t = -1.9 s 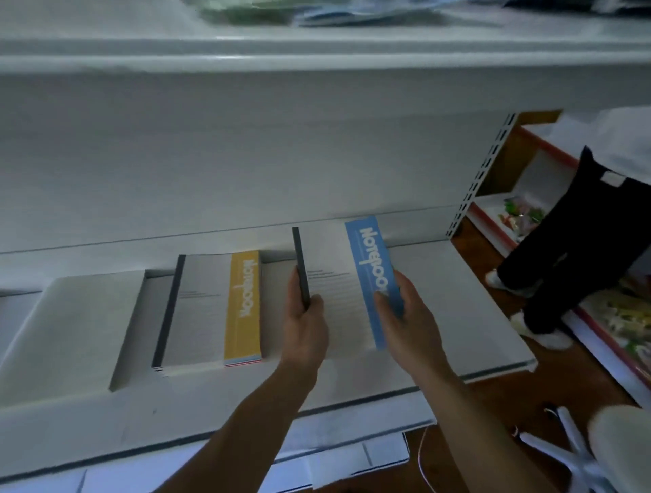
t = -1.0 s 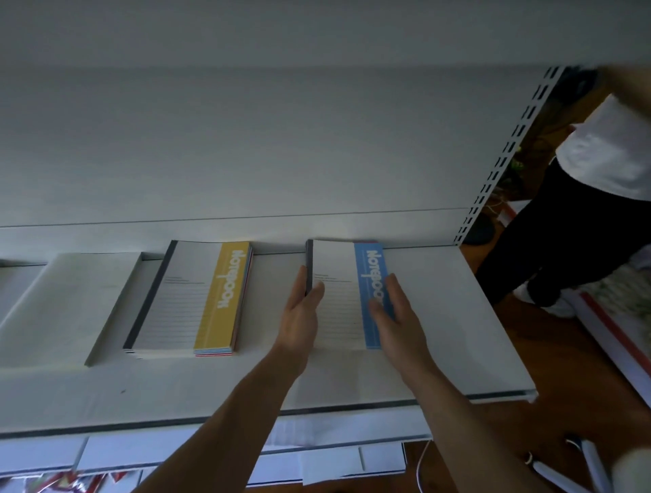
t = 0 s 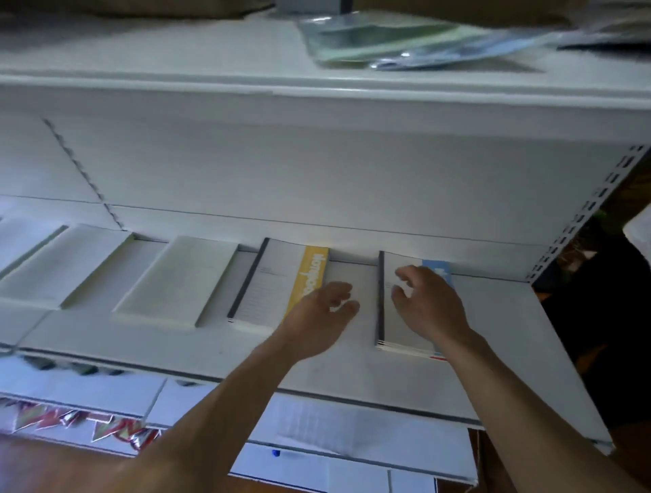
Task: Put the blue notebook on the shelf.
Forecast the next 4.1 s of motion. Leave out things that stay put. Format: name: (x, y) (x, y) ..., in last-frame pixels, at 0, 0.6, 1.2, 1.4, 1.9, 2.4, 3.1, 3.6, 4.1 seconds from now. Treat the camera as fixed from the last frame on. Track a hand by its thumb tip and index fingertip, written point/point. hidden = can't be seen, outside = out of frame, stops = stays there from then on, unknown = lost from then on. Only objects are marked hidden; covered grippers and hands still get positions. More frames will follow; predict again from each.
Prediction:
left hand: (355, 299)/(353, 287) outside outside outside outside outside outside outside outside
right hand: (395, 283)/(395, 270) outside outside outside outside outside outside outside outside

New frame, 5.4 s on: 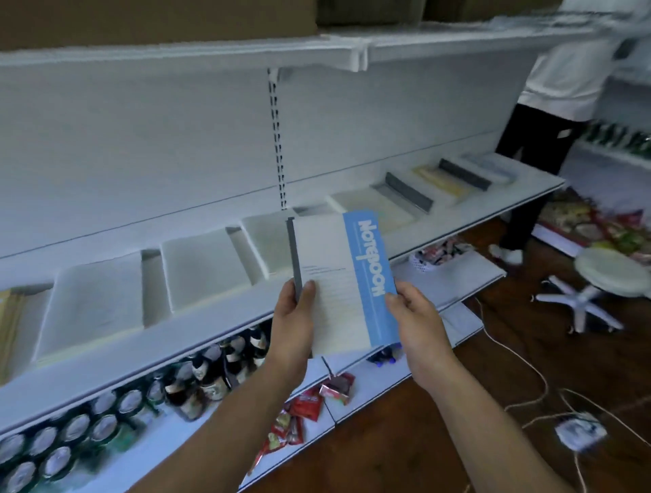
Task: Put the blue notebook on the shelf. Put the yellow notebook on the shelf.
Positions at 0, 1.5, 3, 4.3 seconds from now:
blue notebook: (342, 282) (499, 153) (490, 161) hidden
left hand: (309, 280)/(317, 274) (486, 157)/(492, 154) (480, 160)/(465, 162) (400, 306)/(373, 310)
right hand: (387, 292)/(376, 283) (515, 156)/(510, 150) (496, 165)/(489, 155) (366, 248)/(344, 241)

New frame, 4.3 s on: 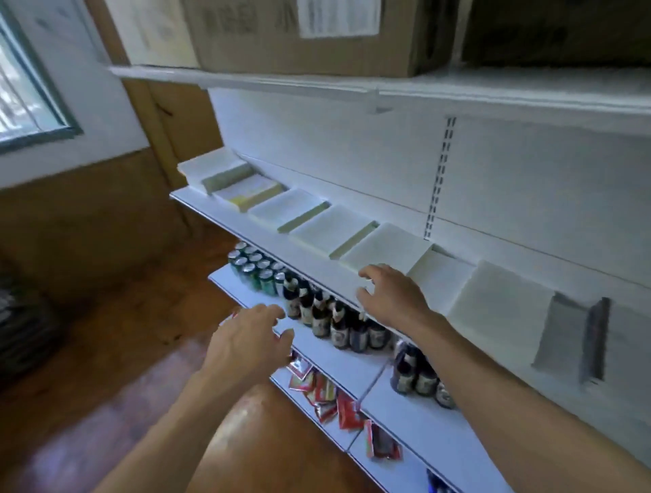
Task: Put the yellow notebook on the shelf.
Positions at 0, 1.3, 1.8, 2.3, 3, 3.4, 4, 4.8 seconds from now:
yellow notebook: (249, 190) (249, 190) (238, 196) (234, 197) (230, 189) (238, 188) (279, 255) outside
left hand: (294, 322)/(287, 307) (228, 185)/(235, 181) (217, 194)/(232, 190) (212, 187)/(235, 182) (219, 185)/(229, 174) (229, 184)/(238, 187) (272, 237)/(278, 244) (618, 388)/(634, 407)
right hand: (356, 284)/(359, 269) (240, 188)/(254, 182) (237, 195)/(252, 191) (233, 200)/(248, 194) (230, 189)/(232, 183) (234, 189)/(239, 182) (278, 273)/(275, 286) outside

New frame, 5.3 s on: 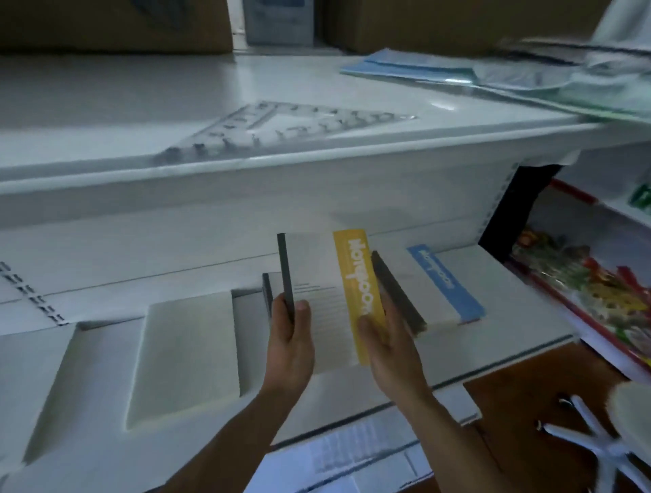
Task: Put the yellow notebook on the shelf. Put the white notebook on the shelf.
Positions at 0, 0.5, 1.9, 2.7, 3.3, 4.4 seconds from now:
yellow notebook: (331, 299) (315, 314) (299, 334) hidden hidden hidden
left hand: (301, 298)/(308, 301) (285, 317)/(285, 310) outside unknown
right hand: (361, 316)/(366, 291) (334, 321)/(339, 305) (138, 374)/(142, 349) outside outside outside

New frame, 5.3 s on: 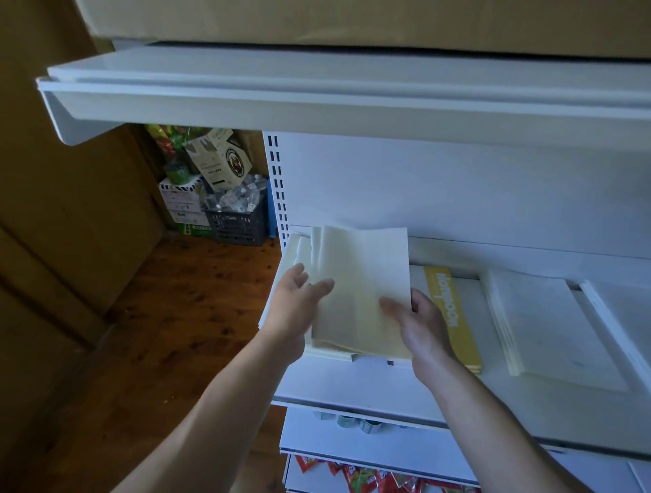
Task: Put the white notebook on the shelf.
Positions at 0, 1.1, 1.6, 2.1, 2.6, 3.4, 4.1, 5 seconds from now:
white notebook: (361, 292) (573, 317) (552, 324) stops
white notebook: hidden (333, 294) (333, 294) (333, 294) (333, 294) (356, 295) (382, 280) outside
left hand: (333, 281)/(312, 265) (548, 314)/(518, 293) (548, 309)/(500, 287) (539, 307)/(506, 282) (376, 297)/(351, 272) (338, 315)/(313, 279) (352, 279)/(353, 275) outside
right hand: (382, 300)/(381, 294) (615, 337)/(606, 317) (585, 334)/(594, 303) (595, 315)/(592, 292) (398, 294)/(398, 298) (377, 298)/(375, 291) (409, 288)/(400, 272) outside

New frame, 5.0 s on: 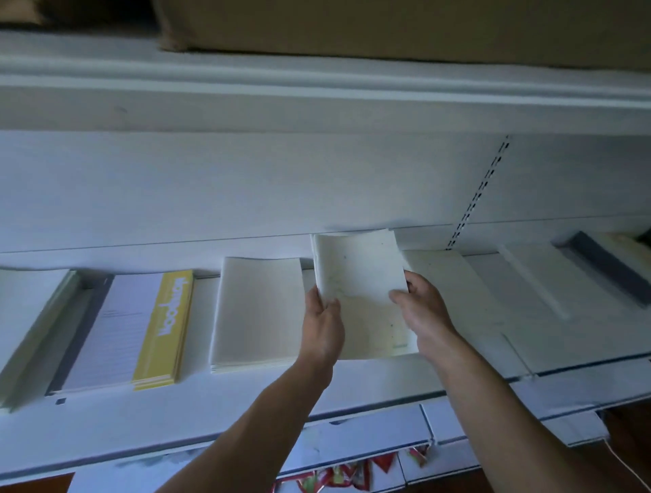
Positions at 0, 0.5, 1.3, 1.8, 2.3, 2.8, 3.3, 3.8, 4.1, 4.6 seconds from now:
white notebook: (25, 315) (25, 315) (25, 315) (25, 315) (25, 315) (77, 334) (105, 334) (99, 321) (123, 305) (271, 295)
left hand: (330, 300)/(335, 286) (350, 304)/(335, 285) (372, 292)/(339, 265) (170, 316)/(166, 300) outside outside outside outside outside (205, 293)/(209, 278)
right hand: (393, 299)/(384, 289) (400, 299)/(387, 287) (388, 279)/(386, 261) (245, 265)/(240, 257) (37, 301)/(46, 315) (35, 326)/(43, 322) (60, 326)/(69, 319) (42, 310)/(47, 308) (82, 290)/(75, 297) (274, 285)/(267, 279)

